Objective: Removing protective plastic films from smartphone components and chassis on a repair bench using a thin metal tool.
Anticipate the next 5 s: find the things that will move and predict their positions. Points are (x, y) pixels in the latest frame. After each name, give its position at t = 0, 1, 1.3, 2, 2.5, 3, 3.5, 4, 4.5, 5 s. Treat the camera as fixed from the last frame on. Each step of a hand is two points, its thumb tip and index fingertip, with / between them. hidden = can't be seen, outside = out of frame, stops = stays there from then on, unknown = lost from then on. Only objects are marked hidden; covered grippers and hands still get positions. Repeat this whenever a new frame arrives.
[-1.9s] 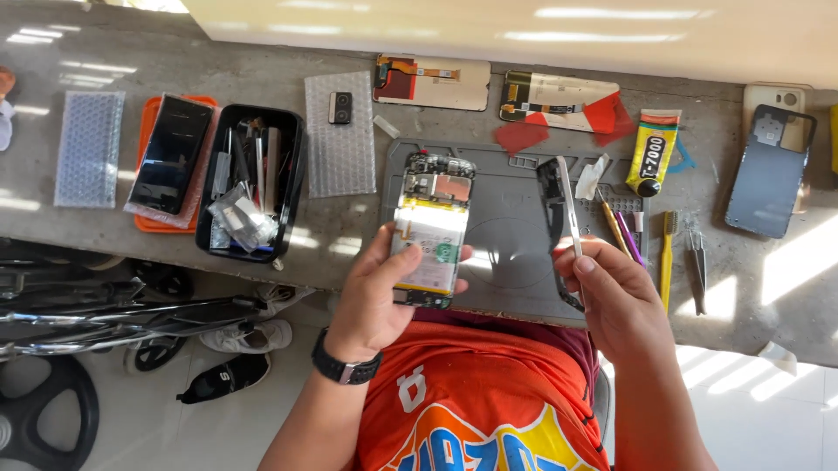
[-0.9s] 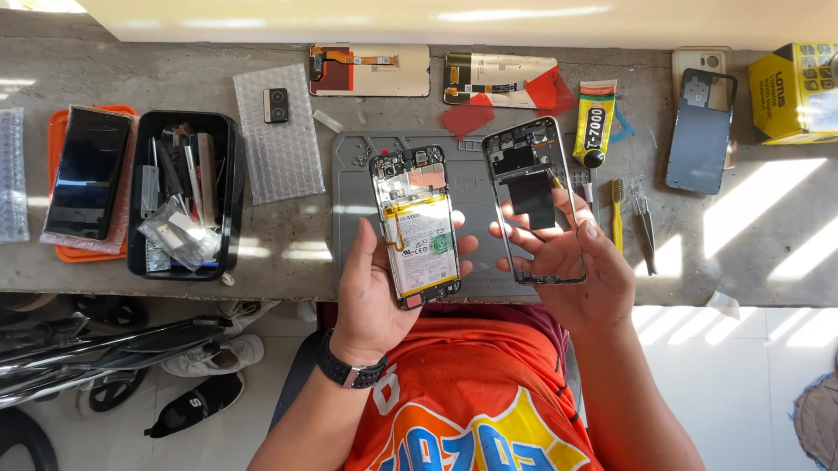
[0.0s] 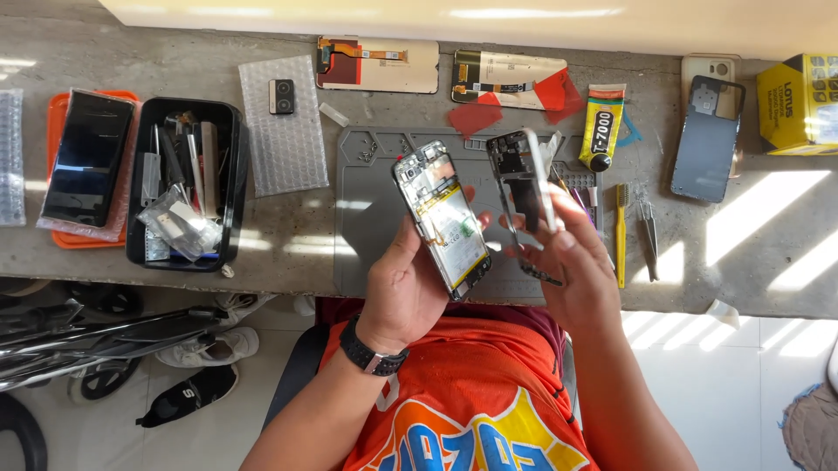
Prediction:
opened smartphone body with exposed battery: (441, 220) (436, 224) (433, 227) (439, 222) (444, 220) (439, 224) (438, 226) (439, 229) (433, 236) (443, 233)
silver-pink phone housing frame: (526, 205) (460, 213) (448, 218) (447, 217) (455, 214) (445, 220) (451, 218) (441, 225) (437, 231) (436, 231)
left hand: (410, 214)/(446, 173) (417, 220)/(463, 191) (416, 221)/(458, 185) (425, 225)/(443, 176) (437, 233)/(437, 173) (426, 234)/(432, 178) (427, 236)/(432, 180) (427, 235)/(430, 181) (413, 232)/(428, 180) (429, 234)/(427, 183)
right hand: (564, 239)/(547, 193) (461, 257)/(464, 209) (458, 260)/(450, 220) (452, 261)/(445, 225) (459, 262)/(454, 226) (455, 265)/(446, 230) (459, 264)/(454, 223) (450, 266)/(439, 227) (446, 271)/(438, 229) (439, 278)/(437, 226)

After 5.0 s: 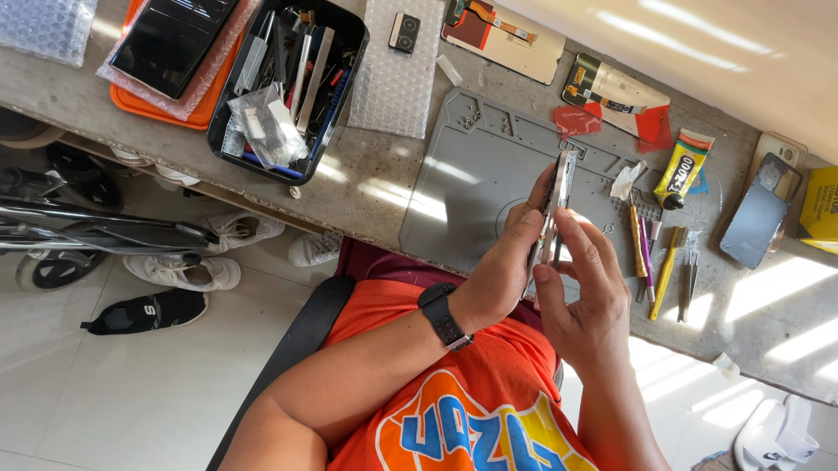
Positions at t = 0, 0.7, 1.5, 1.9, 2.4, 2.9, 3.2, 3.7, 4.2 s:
opened smartphone body with exposed battery: (545, 220) (558, 213) (552, 220) (513, 210) (511, 213) (523, 221) (527, 218) (509, 198) (512, 195)
silver-pink phone housing frame: (557, 215) (565, 214) (597, 221) (567, 219) (554, 225) (570, 225) (566, 228) (555, 223) (574, 206)
left hand: (534, 217)/(541, 168) (551, 221)/(549, 166) (560, 222)/(541, 168) (538, 217)/(511, 167) (529, 210)/(505, 174) (539, 208)/(529, 176) (543, 220)/(535, 174) (510, 220)/(508, 165) (489, 194)/(519, 193)
right hand: (540, 260)/(561, 210) (551, 266)/(576, 221) (612, 261)/(628, 227) (597, 243)/(597, 216) (572, 251)/(568, 238) (569, 253)/(568, 232) (555, 256)/(561, 230) (532, 269)/(543, 230) (546, 258)/(566, 231)

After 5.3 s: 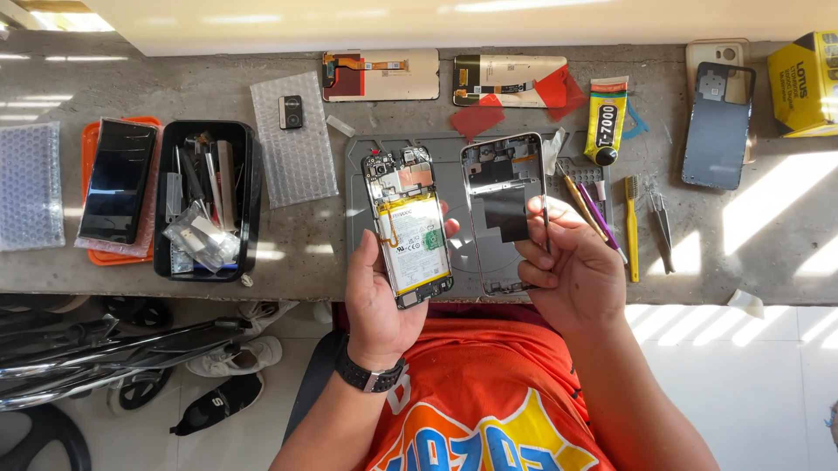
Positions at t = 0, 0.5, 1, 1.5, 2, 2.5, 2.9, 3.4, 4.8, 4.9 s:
opened smartphone body with exposed battery: (409, 225) (428, 227) (442, 220) (448, 220) (444, 227) (436, 226) (436, 226) (426, 224) stops
silver-pink phone housing frame: (505, 213) (459, 234) (468, 232) (468, 238) (473, 230) (463, 226) (460, 226) stops
left hand: (368, 232)/(404, 189) (439, 260)/(407, 187) (465, 260)/(423, 184) (470, 261)/(430, 184) (462, 262)/(426, 187) (451, 251)/(415, 185) (451, 252)/(416, 182) (446, 254)/(404, 185) (453, 257)/(399, 186) (453, 257)/(401, 188)
right hand: (552, 230)/(529, 204) (461, 270)/(456, 252) (476, 261)/(467, 232) (477, 264)/(464, 240) (471, 266)/(466, 244) (456, 269)/(452, 245) (457, 274)/(454, 247) (451, 270)/(452, 247) (451, 264)/(446, 250) (451, 262)/(446, 248)

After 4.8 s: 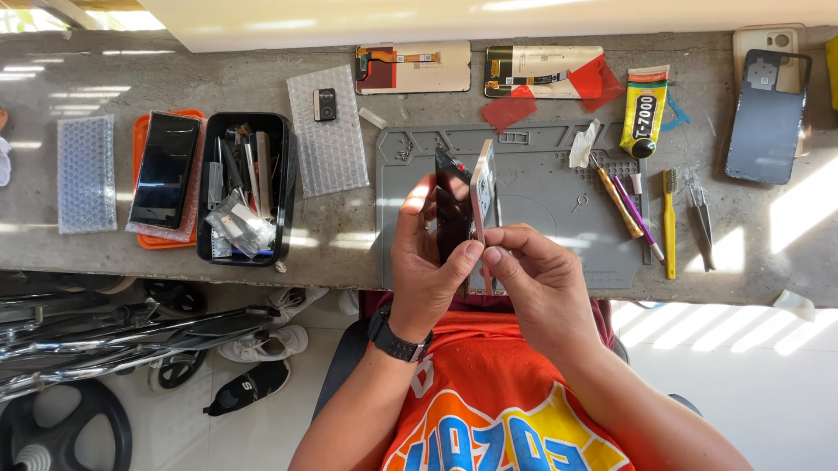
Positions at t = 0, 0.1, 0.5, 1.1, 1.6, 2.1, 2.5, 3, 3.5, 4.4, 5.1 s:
left hand: (485, 248)/(433, 178) (486, 248)/(434, 179) (485, 250)/(435, 187) (484, 252)/(432, 192) (478, 249)/(425, 192) (480, 251)/(424, 191) (494, 267)/(427, 189) (483, 265)/(421, 190) (488, 260)/(427, 190) (487, 265)/(427, 189) (488, 254)/(430, 179)
right hand: (483, 255)/(478, 241) (483, 253)/(478, 239) (485, 251)/(482, 238) (486, 251)/(486, 242) (488, 245)/(489, 241) (493, 244)/(492, 247) (490, 242)/(486, 247) (488, 245)/(486, 248) (489, 240)/(485, 240) stops

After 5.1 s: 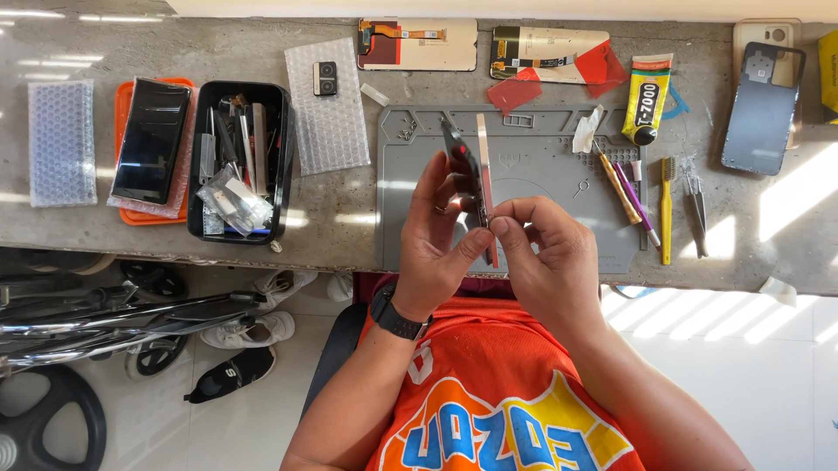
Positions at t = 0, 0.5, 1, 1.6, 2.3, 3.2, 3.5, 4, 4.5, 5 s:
opened smartphone body with exposed battery: (467, 183) (494, 156) (557, 107) (541, 97) (558, 77) (549, 91) (550, 91) (543, 89) (553, 81) (555, 81)
silver-pink phone housing frame: (487, 188) (507, 153) (563, 113) (573, 93) (583, 74) (558, 90) (550, 92) (542, 90) (545, 86) (528, 93)
left hand: (496, 234)/(439, 156) (518, 218)/(481, 133) (550, 247)/(551, 100) (505, 194)/(553, 68) (518, 176)/(570, 38) (492, 184)/(566, 43) (489, 184)/(567, 39) (485, 181)/(561, 42) (499, 171)/(555, 50) (513, 154)/(536, 91)
right hand: (501, 219)/(497, 222) (520, 197)/(517, 203) (567, 181)/(560, 191) (567, 165)/(560, 176) (579, 154)/(568, 163) (548, 166)/(547, 174) (542, 166)/(543, 177) (536, 162)/(537, 172) (538, 156)/(535, 170) (526, 152)/(522, 166)

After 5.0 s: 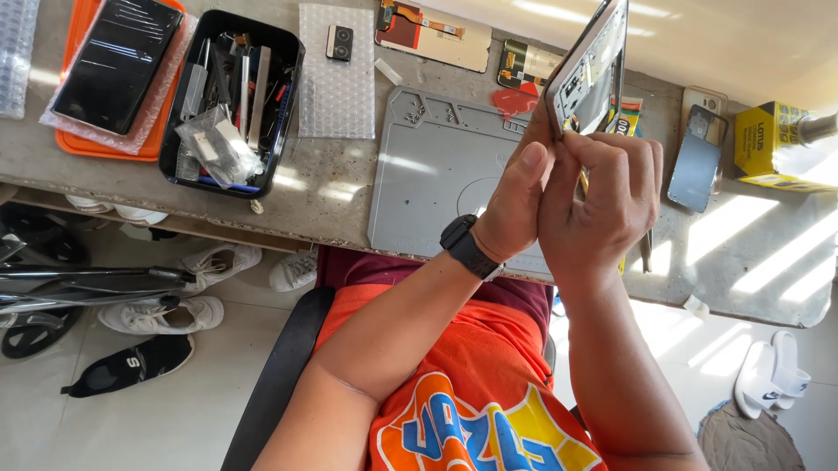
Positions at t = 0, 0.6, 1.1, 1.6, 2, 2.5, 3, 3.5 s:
opened smartphone body with exposed battery: (587, 86) (582, 103) (587, 137) (580, 163) (588, 178) (605, 170) (610, 168) (595, 160)
silver-pink phone housing frame: (591, 81) (585, 93) (585, 132) (579, 159) (588, 176) (603, 168) (616, 168) (597, 158)
left hand: (538, 145)/(562, 94) (541, 129)/(562, 108) (554, 141)/(575, 133) (551, 163)/(568, 170) (565, 173)/(584, 169) (600, 211)/(605, 153) (611, 205)/(609, 144) (581, 191)/(580, 142)
right hand: (575, 136)/(568, 148) (564, 136)/(554, 144) (630, 107)/(614, 82) (610, 100)/(592, 121) (566, 126)/(575, 126) (634, 113)/(622, 123) (657, 106)/(635, 123) (635, 102)/(621, 118)

